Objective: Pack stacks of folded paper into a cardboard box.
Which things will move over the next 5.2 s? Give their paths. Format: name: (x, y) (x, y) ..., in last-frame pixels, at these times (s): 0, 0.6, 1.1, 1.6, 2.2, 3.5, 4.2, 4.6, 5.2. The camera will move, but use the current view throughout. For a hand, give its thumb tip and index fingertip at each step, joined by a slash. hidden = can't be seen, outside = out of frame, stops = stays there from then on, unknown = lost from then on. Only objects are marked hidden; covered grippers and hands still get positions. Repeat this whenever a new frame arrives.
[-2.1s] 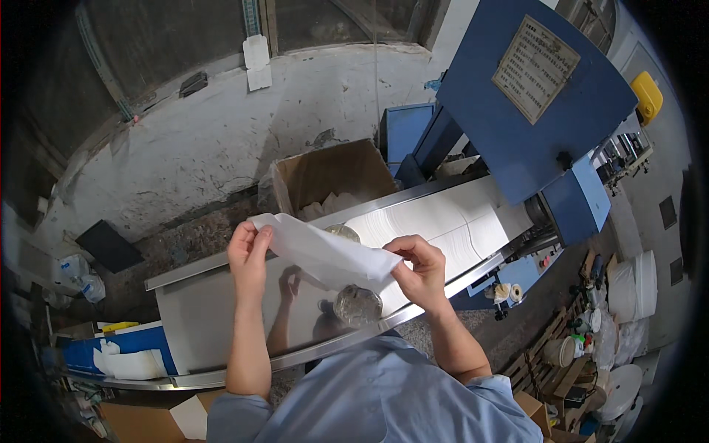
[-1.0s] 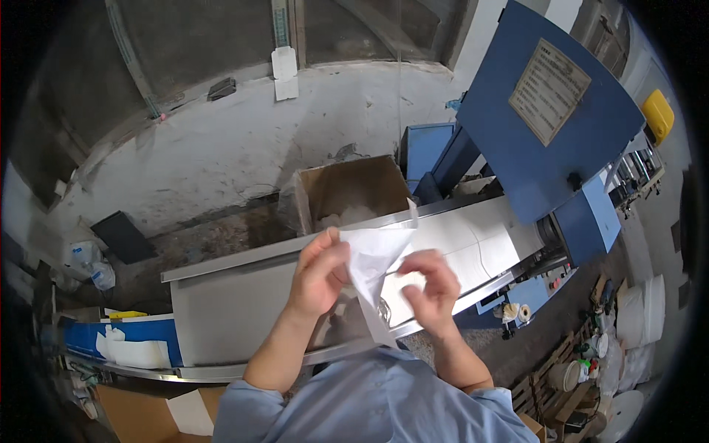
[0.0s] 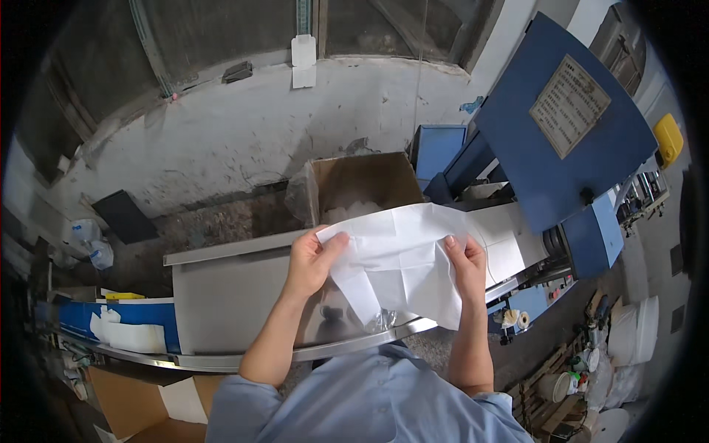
white paper napkin: (397, 260) (398, 253) (402, 260) (401, 260) (390, 260) (399, 244) (404, 244) (407, 242) (417, 253)
left hand: (344, 237)/(347, 233) (359, 255)/(358, 231) (341, 253)/(359, 247) (345, 245)/(355, 235) (342, 241)/(341, 228) (342, 219)/(348, 206) (359, 245)/(351, 205) (356, 242)/(345, 201) (349, 241)/(347, 205)
right hand: (449, 239)/(442, 234) (460, 235)/(452, 232) (456, 245)/(456, 238) (451, 247)/(456, 239) (449, 252)/(452, 247) (471, 240)/(465, 250) (474, 236)/(467, 243) (478, 237)/(471, 243) (483, 246)/(486, 241)

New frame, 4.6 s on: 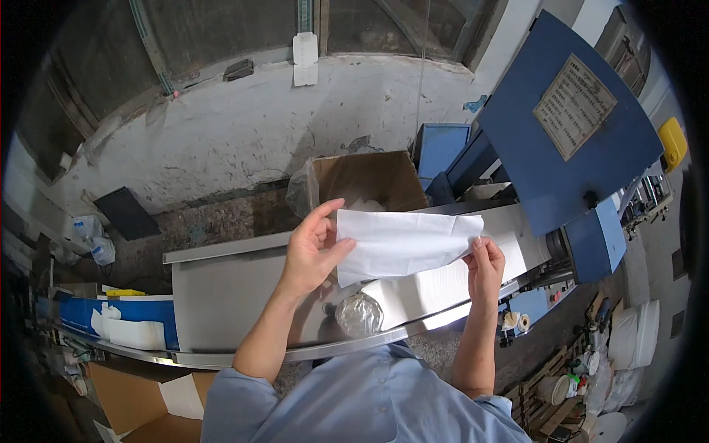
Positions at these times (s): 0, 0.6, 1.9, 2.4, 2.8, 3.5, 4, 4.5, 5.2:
white paper napkin: (405, 244) (415, 255) (389, 260) (410, 268) (410, 253) (395, 270) (544, 233) (370, 202) hidden
left hand: (353, 243)/(342, 201) (344, 242)/(343, 206) (365, 225)/(363, 191) (374, 249)/(381, 228) (371, 262)/(374, 258) (383, 254)/(389, 244) (344, 277)/(347, 272) (310, 292)/(311, 286) (325, 286)/(311, 263)
right hand: (478, 239)/(471, 245) (483, 249)/(486, 244) (449, 249)/(447, 241) (455, 245)/(451, 243) (463, 239)/(456, 240) (383, 293)/(391, 258) (535, 264)/(537, 252) (401, 232)/(407, 212) (440, 305)/(443, 296)

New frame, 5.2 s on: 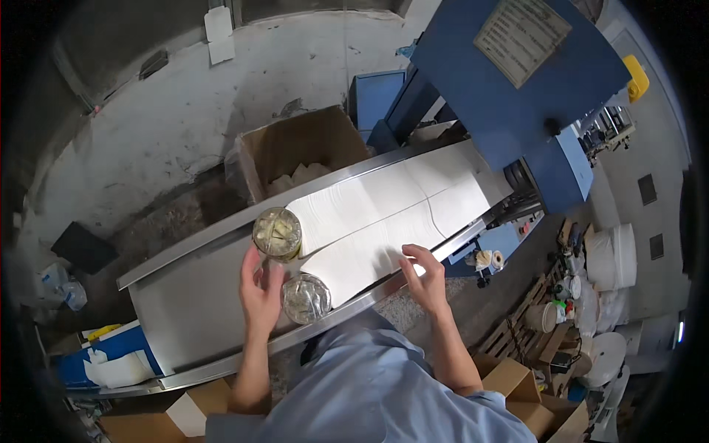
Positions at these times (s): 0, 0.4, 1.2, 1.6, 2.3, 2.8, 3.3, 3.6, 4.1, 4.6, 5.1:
silver plastic-wrapped weight: (306, 299) (309, 297) (240, 303) (219, 307) stops
stack of folded white paper: (368, 253) (368, 253) (368, 253) (360, 252) (367, 252) (352, 259) (326, 272) (323, 273) (336, 290) (262, 398) outside
left hand: (276, 268)/(256, 247) (311, 290)/(281, 270) (218, 299)/(202, 292) (304, 287)/(294, 278) (304, 287)/(283, 278) (300, 296)/(277, 283) (258, 298)/(245, 293) (275, 284)/(256, 283) (286, 319)/(253, 309) (250, 426)/(213, 427) outside
right hand: (405, 261)/(406, 250) (330, 316)/(329, 272) (329, 304)/(325, 274) (395, 271)/(399, 251) (425, 254)/(431, 240) (409, 261)/(410, 247) (378, 250)/(384, 226) (358, 259)/(374, 223) (375, 277)/(394, 228) (308, 376)/(314, 322) outside/(164, 426)

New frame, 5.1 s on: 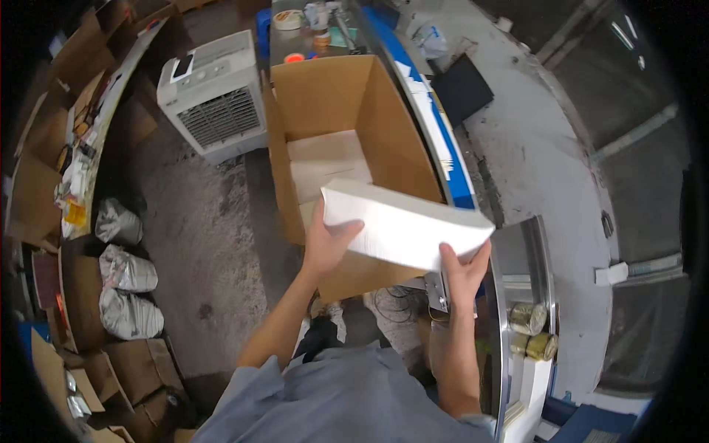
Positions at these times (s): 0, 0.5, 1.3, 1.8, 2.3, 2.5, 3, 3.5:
stack of folded white paper: (401, 226) (353, 171) (343, 208) (342, 210) (343, 207) (341, 207) (345, 197) (345, 197)
left hand: (358, 224)/(337, 198) (326, 170)/(310, 165) (315, 199)/(304, 210) (316, 209)/(300, 214) (319, 214)/(302, 219) (320, 219)/(308, 228) (344, 214)/(338, 215) (433, 246)/(434, 242)
right hand: (447, 246)/(477, 228) (382, 168)/(397, 158) (364, 197)/(374, 191) (365, 208)/(376, 197) (367, 207)/(374, 203) (370, 210)/(378, 207) (345, 214)/(351, 210) (448, 299)/(453, 293)

